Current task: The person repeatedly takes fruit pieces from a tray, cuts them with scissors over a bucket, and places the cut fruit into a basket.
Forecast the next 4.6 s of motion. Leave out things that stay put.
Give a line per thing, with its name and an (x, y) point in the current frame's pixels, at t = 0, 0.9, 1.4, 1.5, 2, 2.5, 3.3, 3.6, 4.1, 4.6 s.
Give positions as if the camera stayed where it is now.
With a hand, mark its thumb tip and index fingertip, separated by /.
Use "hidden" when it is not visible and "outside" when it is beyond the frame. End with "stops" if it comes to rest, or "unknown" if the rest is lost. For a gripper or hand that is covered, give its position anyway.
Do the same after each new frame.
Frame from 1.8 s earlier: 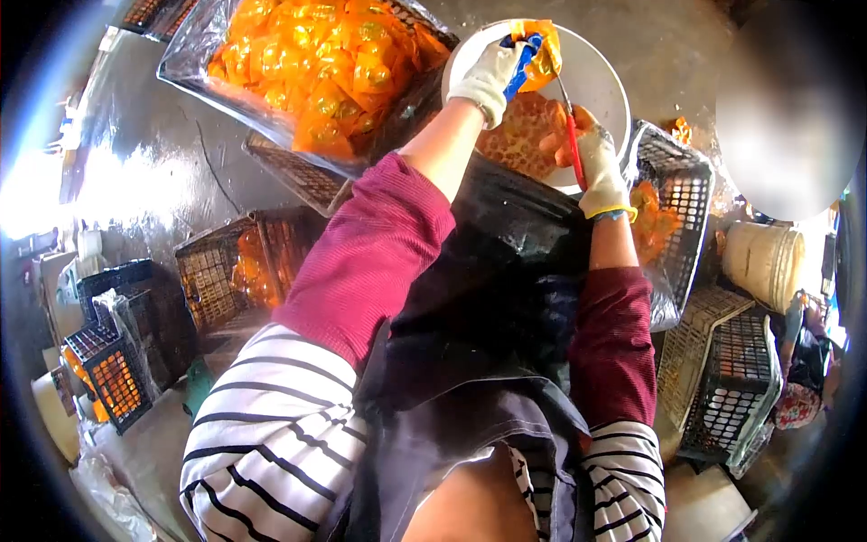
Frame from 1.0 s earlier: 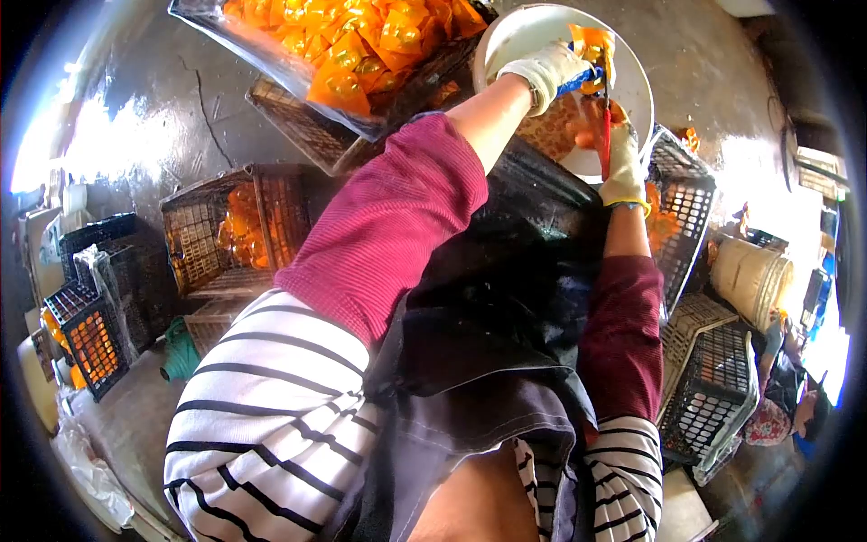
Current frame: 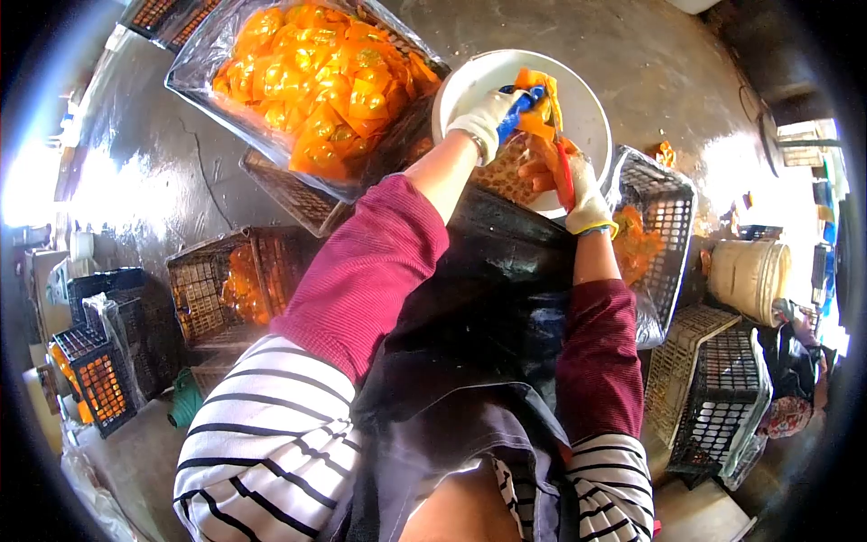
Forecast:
red-handled scissors: (559, 152) (547, 150) (543, 149) (543, 149) (546, 154) (562, 149) (622, 173) (628, 195) (600, 161) (538, 171)
orange fruit packet: (538, 103) (535, 96) (535, 95) (535, 95) (532, 95) (549, 89) (678, 161) hidden hidden hidden
left hand: (540, 100)/(529, 98) (507, 87)/(497, 80) (518, 87)/(520, 89) (518, 83)/(523, 89) (530, 113)/(532, 109) (542, 114)/(531, 118) (539, 78)/(550, 78) (507, 109)/(492, 65) (387, 93)/(381, 92) (417, 92)/(427, 81)
right hand: (542, 141)/(536, 142) (530, 136)/(526, 144) (531, 143)/(520, 152) (532, 142)/(521, 150) (529, 144)/(528, 145) (547, 142)/(546, 136) (648, 168)/(618, 141) (667, 192)/(639, 150) (626, 135)/(592, 115) (522, 149)/(518, 137)

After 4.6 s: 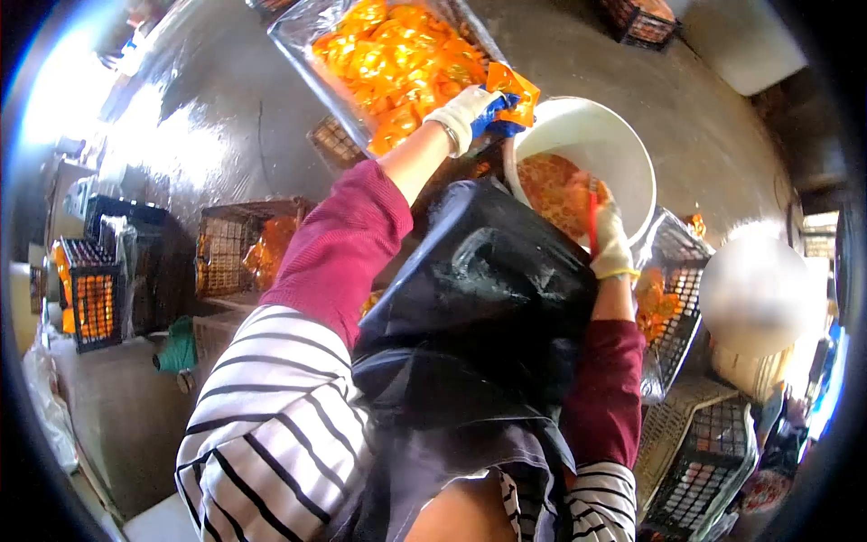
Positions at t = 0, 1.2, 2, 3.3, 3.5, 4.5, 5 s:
red-handled scissors: (592, 210) (591, 196) (599, 196) (622, 209) (607, 209) (601, 196) (594, 200)
orange fruit packet: (511, 95) (584, 142) (593, 151) hidden hidden hidden hidden
orange fruit packet: hidden hidden hidden (460, 91) (514, 82) (593, 133) (592, 138)
left hand: (507, 113)/(516, 106) (565, 141)/(564, 137) (582, 161)/(571, 151) (453, 65)/(478, 70) (521, 70)/(533, 78) (580, 153)/(573, 145) (574, 140)/(558, 134)
right hand: (583, 187)/(580, 177) (581, 188)/(579, 189) (602, 197)/(599, 190) (647, 187)/(628, 176) (612, 185)/(597, 176) (593, 190)/(590, 188) (583, 187)/(587, 184)

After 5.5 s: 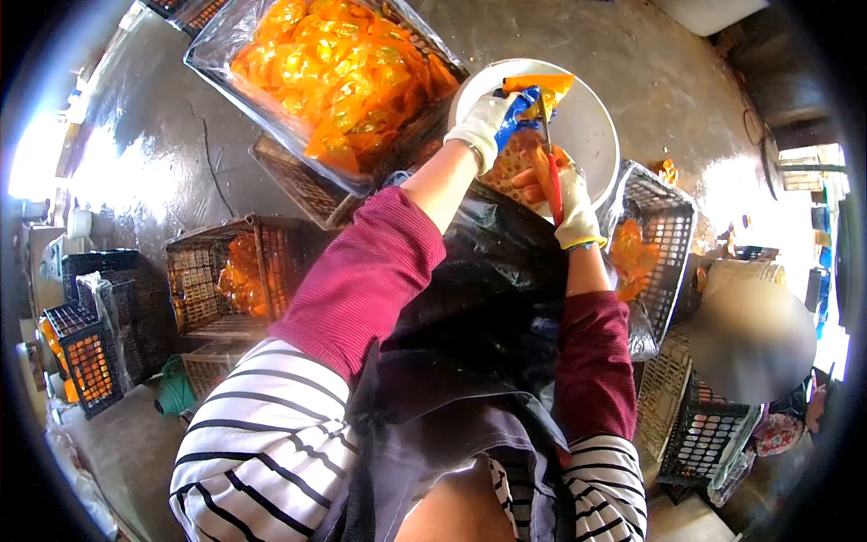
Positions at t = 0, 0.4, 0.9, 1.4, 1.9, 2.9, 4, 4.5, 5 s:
red-handled scissors: (550, 160) (558, 166) (572, 163) (614, 183) (595, 174) (558, 179) (549, 163) (550, 165) (557, 163)
orange fruit packet: (539, 95) (535, 85) (563, 89) hidden hidden hidden hidden hidden hidden
orange fruit packet: hidden hidden hidden hidden hidden (395, 58) (535, 104) (542, 114) (539, 104)
left hand: (531, 97)/(525, 99) (519, 90)/(514, 88) (530, 107)/(518, 73) (355, 123)/(337, 107) (372, 121)/(360, 118) (372, 24)/(388, 30) (539, 105)/(533, 105) (523, 121)/(516, 120) (515, 89)/(516, 87)
right hand: (538, 149)/(530, 153) (543, 152)/(537, 157) (566, 154)/(560, 147) (648, 174)/(612, 144) (614, 149)/(585, 141) (555, 151)/(539, 143) (539, 152)/(537, 145) (540, 158)/(542, 152) (541, 156)/(538, 154)

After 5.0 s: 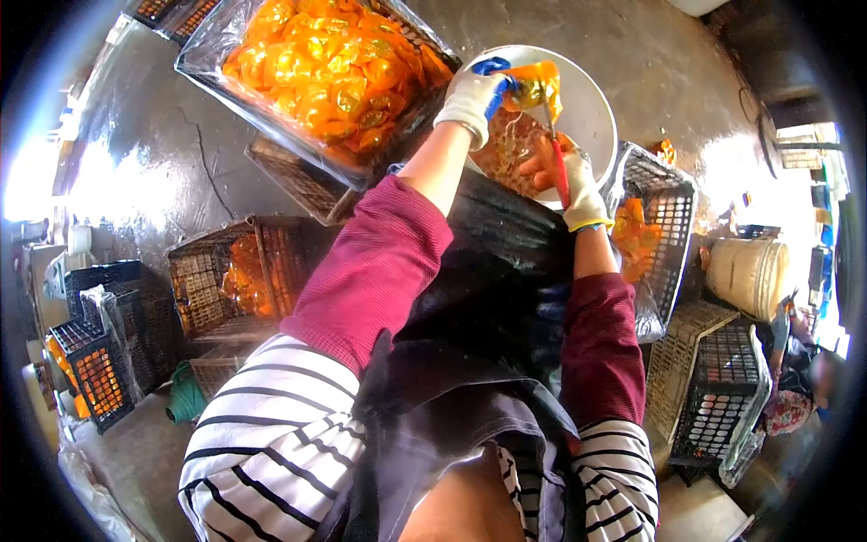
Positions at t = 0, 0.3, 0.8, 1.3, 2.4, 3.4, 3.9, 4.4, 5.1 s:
red-handled scissors: (555, 146) (555, 144) (623, 168) (627, 178) (557, 107) (561, 125) (554, 147) (559, 129) (561, 134)
orange fruit packet: (534, 88) (537, 86) (648, 125) hidden hidden hidden hidden hidden hidden
orange fruit packet: hidden hidden hidden hidden hidden hidden (361, 60) (537, 94) (530, 92)
left hand: (509, 75)/(509, 73) (532, 81)/(530, 83) (584, 80)/(580, 87) (289, 31)/(263, 26) (303, 17)/outside (321, 60)/(320, 58) (342, 33)/(350, 34) (525, 70)/(531, 65) (531, 104)/(523, 91)
right hand: (539, 140)/(535, 139) (541, 133)/(530, 136) (637, 163)/(607, 142) (651, 158)/(626, 130) (566, 76)/(537, 75) (559, 112)/(537, 108) (560, 131)/(542, 121) (550, 123)/(531, 114) (557, 121)/(535, 116)

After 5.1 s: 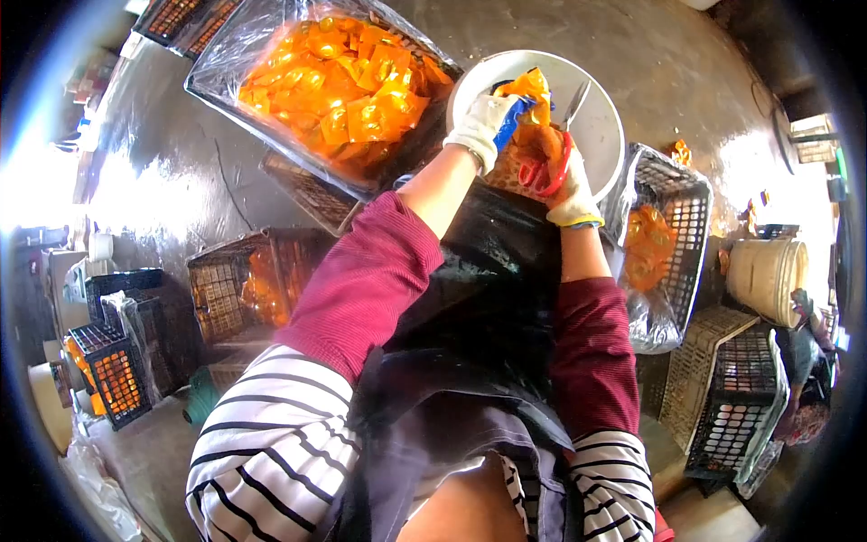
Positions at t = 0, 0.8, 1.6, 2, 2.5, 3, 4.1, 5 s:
red-handled scissors: (562, 138) (642, 211) (650, 265) (666, 254) (620, 178) (565, 146) (617, 165) (594, 151)
orange fruit packet: (528, 98) (607, 88) (680, 217) (684, 221) (612, 119) (557, 92) hidden hidden
left hand: (530, 109)/(523, 97) (583, 92)/(580, 85) (674, 209)/(659, 205) (679, 205)/(672, 197) (591, 108)/(586, 108) (544, 98)/(546, 97) (380, 126)/(377, 99) (258, 80)/(277, 79)
right hand: (556, 125)/(535, 122) (625, 187)/(628, 173) (654, 248)/(646, 241) (659, 248)/(653, 243) (616, 171)/(606, 174) (557, 142)/(554, 138) (646, 146)/(614, 130) (590, 126)/(567, 122)

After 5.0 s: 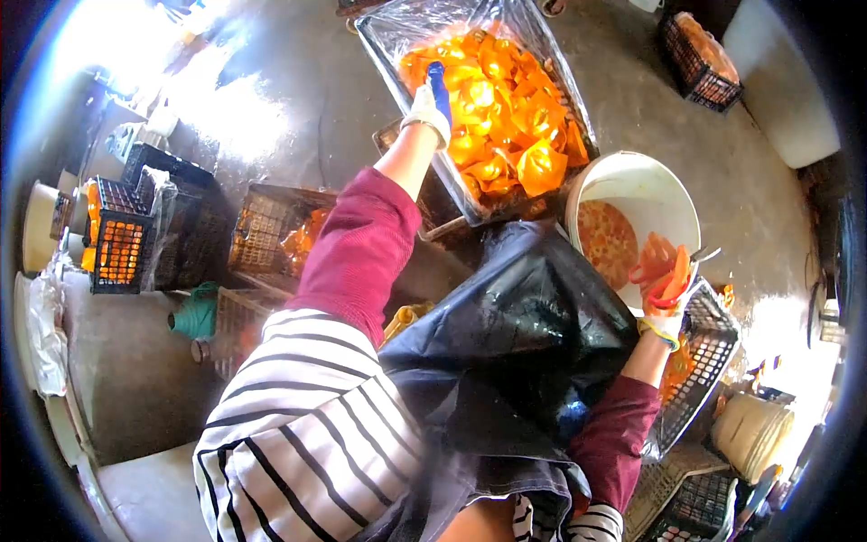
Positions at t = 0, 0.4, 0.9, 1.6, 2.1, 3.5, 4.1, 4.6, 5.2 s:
red-handled scissors: (677, 274) (670, 258) (672, 262) (652, 266) (661, 253) (652, 250) (651, 253) (691, 287) (680, 280)
orange fruit packet: hidden hidden (535, 115) (648, 175) (665, 193) (668, 194) (661, 198) hidden hidden
left hand: (436, 62)/(446, 71) (548, 170)/(560, 134) (529, 96)/(539, 109) (651, 159)/(650, 165) (657, 185)/(659, 186) (667, 184)/(664, 183) (662, 187)/(653, 184) (549, 164)/(571, 141) (545, 201)/(549, 200)
right hand: (685, 252)/(667, 240) (682, 246)/(666, 235) (683, 256)/(670, 239) (643, 252)/(641, 242) (654, 243)/(649, 237) (650, 236)/(641, 233) (648, 240)/(642, 238) (722, 281)/(701, 247) (707, 265)/(689, 242)

